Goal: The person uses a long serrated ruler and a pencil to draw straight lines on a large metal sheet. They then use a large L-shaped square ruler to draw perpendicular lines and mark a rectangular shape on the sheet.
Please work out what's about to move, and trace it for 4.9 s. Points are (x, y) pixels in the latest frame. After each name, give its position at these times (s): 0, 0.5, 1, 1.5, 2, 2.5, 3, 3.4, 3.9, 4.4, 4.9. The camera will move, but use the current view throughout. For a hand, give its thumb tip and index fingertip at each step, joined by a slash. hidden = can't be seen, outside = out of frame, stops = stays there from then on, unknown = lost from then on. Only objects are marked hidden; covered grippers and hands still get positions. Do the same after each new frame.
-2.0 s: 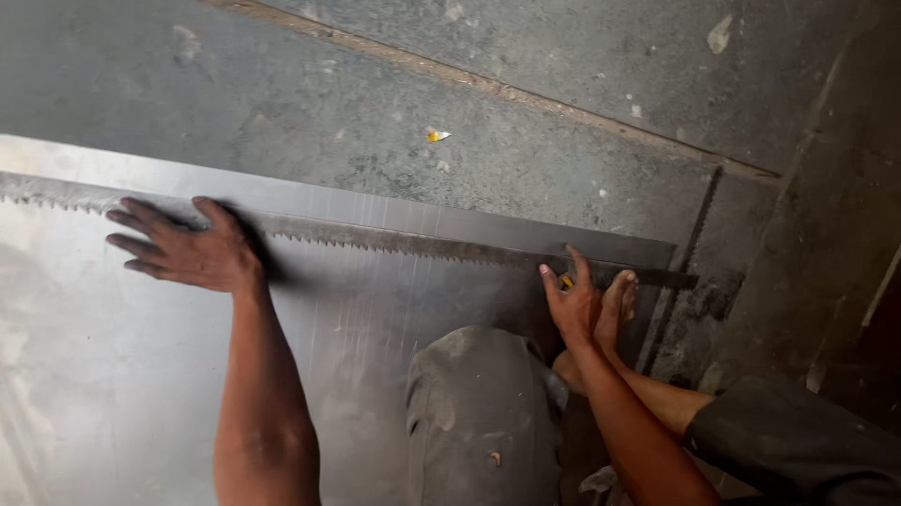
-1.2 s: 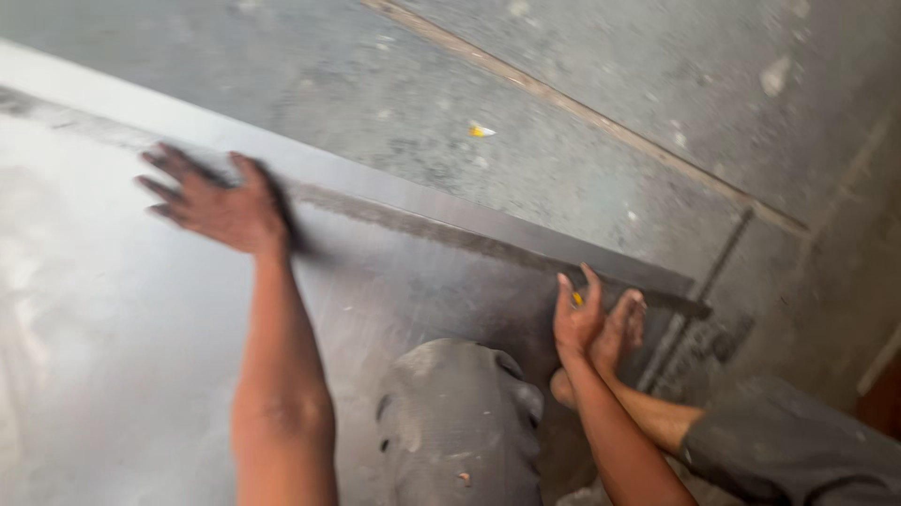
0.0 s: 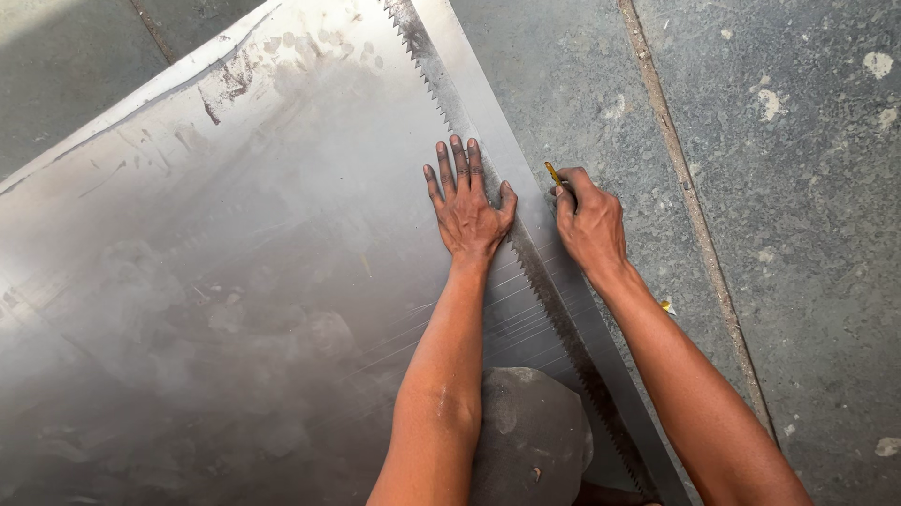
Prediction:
long serrated saw-blade ruler: (521, 242) (528, 247) (523, 242) (506, 244) (507, 257) stops
small yellow marking tool (pencil): (553, 174) (609, 308) (653, 415) (614, 472) (611, 489) (609, 491) (614, 489) stops
left hand: (505, 184)/(469, 139) (507, 185)/(476, 137) (504, 182)/(465, 135) (494, 186)/(442, 143) (493, 185)/(444, 144) (493, 187)/(447, 145) (501, 196)/(451, 153) (502, 199)/(462, 151) stops
right hand: (560, 190)/(560, 176) (563, 273)/(544, 243) (650, 419)/(661, 408) (611, 444)/(638, 457) (604, 469)/(634, 478) (603, 469)/(630, 475) (610, 464)/(634, 469) (616, 459)/(636, 474) (616, 455)/(637, 471) (617, 453)/(639, 469) (616, 458)/(634, 475)

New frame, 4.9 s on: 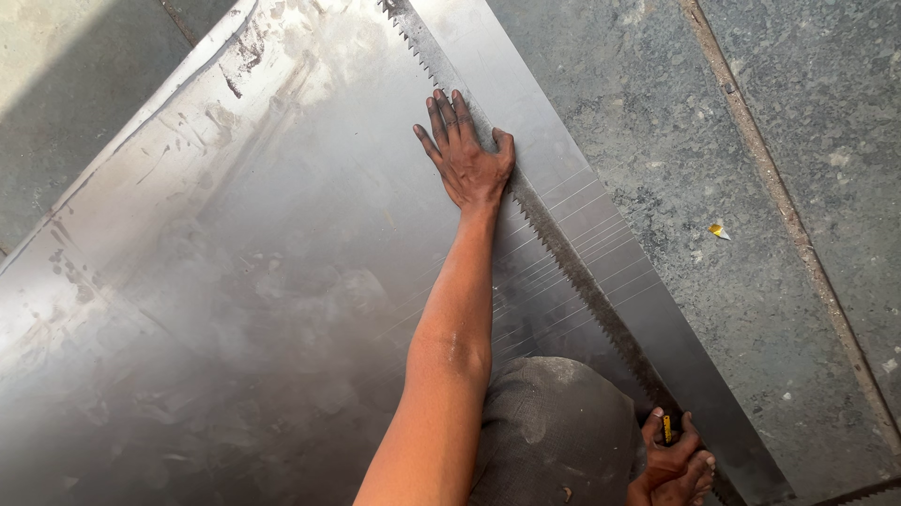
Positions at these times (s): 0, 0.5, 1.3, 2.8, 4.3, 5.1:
long serrated saw-blade ruler: (524, 195) (527, 202) (517, 203) (541, 206) (427, 262) (401, 275)
small yellow marking tool (pencil): (666, 427) (668, 429) (660, 438) hidden (539, 420) (558, 469)
left hand: (496, 137)/(452, 94) (495, 134)/(451, 90) (486, 130)/(446, 88) (504, 139)/(471, 98) (391, 205)/(344, 172) (379, 214)/(330, 177)
right hand: (665, 398)/(687, 416) (664, 396)/(693, 406) (656, 419)/(690, 423) (598, 244)/(570, 212) (543, 430)/(564, 413) (543, 477)/(561, 472)

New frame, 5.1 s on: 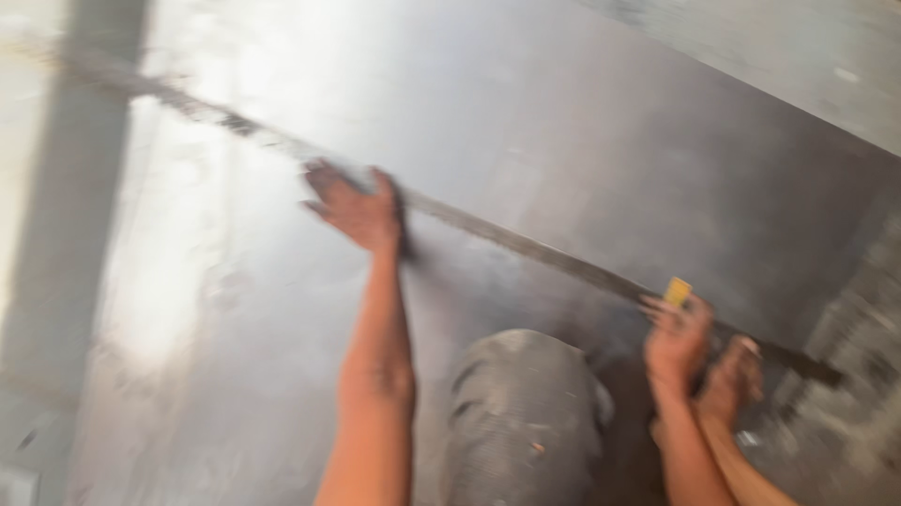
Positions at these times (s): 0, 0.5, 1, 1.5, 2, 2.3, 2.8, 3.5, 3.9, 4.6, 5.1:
long serrated saw-blade ruler: (425, 205) (425, 203) (429, 195) (439, 207) (439, 206) (440, 201) (438, 197) (424, 187) (437, 193) (429, 190) (428, 194)
small yellow marking tool (pencil): (677, 292) (683, 321) (683, 319) (682, 326) (690, 330) (708, 327) (363, 66) hidden hidden hidden hidden
left hand: (374, 165)/(315, 158) (373, 172)/(316, 161) (387, 162)/(326, 146) (383, 163)/(321, 152) (384, 164)/(321, 150) (393, 165)/(328, 148) (404, 164)/(341, 148) (426, 170)/(370, 148) (412, 171)/(365, 144) (382, 167)/(337, 140) unknown
right hand: (669, 308)/(682, 293) (656, 313)/(692, 306) (656, 309)/(695, 301) (660, 319)/(696, 307) (667, 320)/(703, 308) (688, 327)/(732, 316) (387, 67)/(371, 59) (229, 50)/(183, 40) (266, 78)/(235, 76) (550, 216)/(507, 202) outside/(845, 353)

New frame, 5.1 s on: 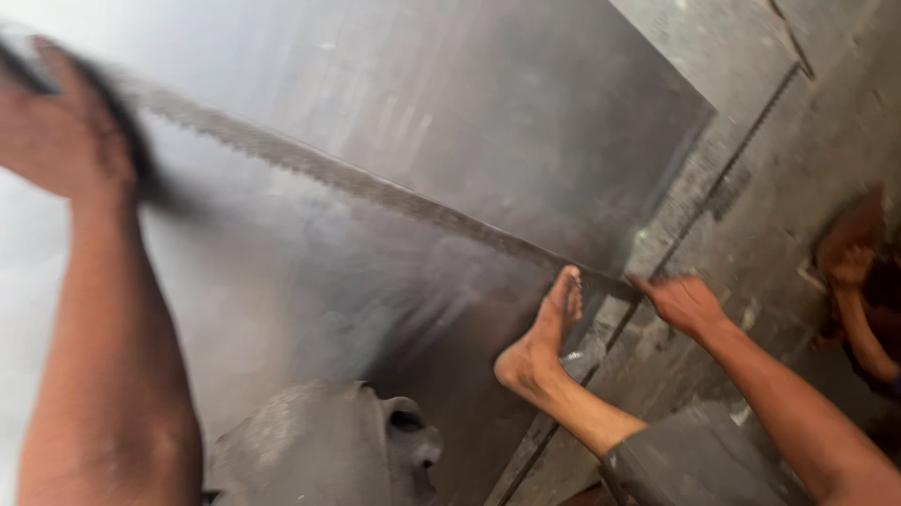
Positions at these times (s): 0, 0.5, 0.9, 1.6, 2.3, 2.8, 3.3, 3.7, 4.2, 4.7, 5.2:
long serrated saw-blade ruler: (188, 107) (193, 114) (218, 152) (197, 299) (166, 321) (166, 289) (152, 315) (168, 331) (168, 326) (165, 315) (172, 290)
small yellow marking tool (pencil): hidden hidden hidden (464, 352) (485, 358) (476, 363) (471, 378) (470, 389) (470, 388) (472, 383) (478, 365)
right hand: (655, 289)/(623, 264) (657, 291)/(647, 284) (532, 263)/(539, 257) (470, 360)/(486, 335) (476, 376)/(491, 367) (460, 355)/(486, 347) (452, 373)/(483, 358) (453, 380)/(483, 367) (453, 379)/(482, 365) (454, 374)/(481, 361) (460, 361)/(485, 351)

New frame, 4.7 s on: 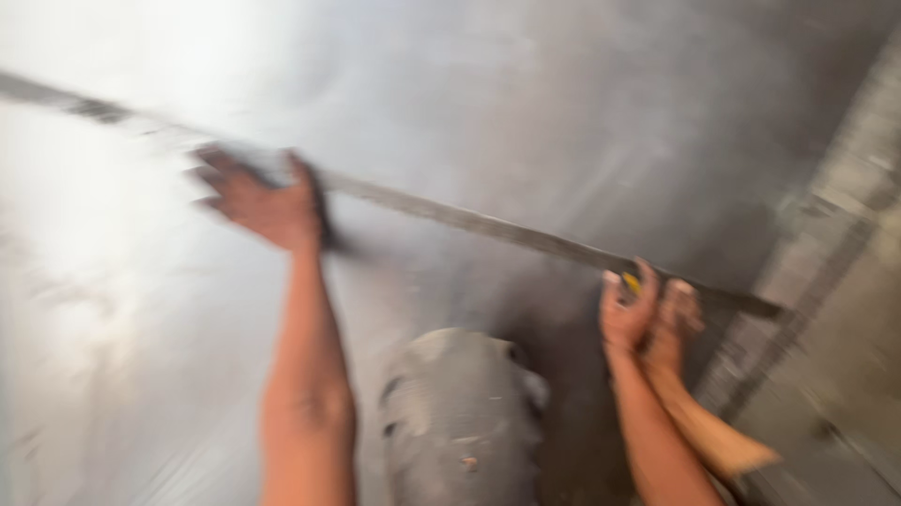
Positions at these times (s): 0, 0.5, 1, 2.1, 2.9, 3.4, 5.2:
small yellow marking tool (pencil): (632, 284) (636, 272) (633, 283) (637, 238) (105, 29) hidden (628, 260)
left hand: (290, 153)/(203, 148) (297, 145)/(214, 143) (289, 146)/(209, 143) (296, 144)/(218, 137) (313, 138)/(241, 130) (315, 143)/(250, 131) unknown
right hand: (611, 274)/(641, 260) (614, 268)/(644, 258) (614, 275)/(646, 260) (615, 235)/(637, 215) (123, 27)/(113, 17) outside (626, 269)/(644, 248)

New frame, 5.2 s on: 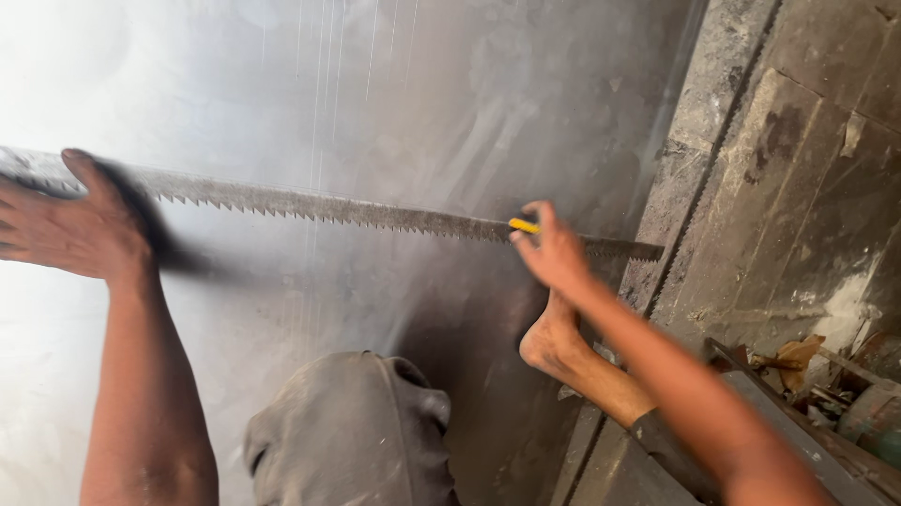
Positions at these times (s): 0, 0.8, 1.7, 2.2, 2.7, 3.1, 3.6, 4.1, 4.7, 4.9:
long serrated saw-blade ruler: hidden (207, 211) (227, 332) (224, 342) (198, 354) (199, 353) (217, 335) (218, 329) (217, 327) (214, 335)
small yellow marking tool (pencil): (524, 225) (501, 263) (481, 316) (471, 343) (465, 352) (463, 348) hidden hidden hidden hidden
right hand: (523, 235)/(537, 211) (487, 259)/(518, 229) (486, 339)/(513, 313) (457, 356)/(501, 312) (452, 361)/(500, 320) (451, 359)/(499, 317) (491, 312)/(480, 355) (479, 310)/(481, 350) (468, 316)/(469, 349) (482, 313)/(477, 345)

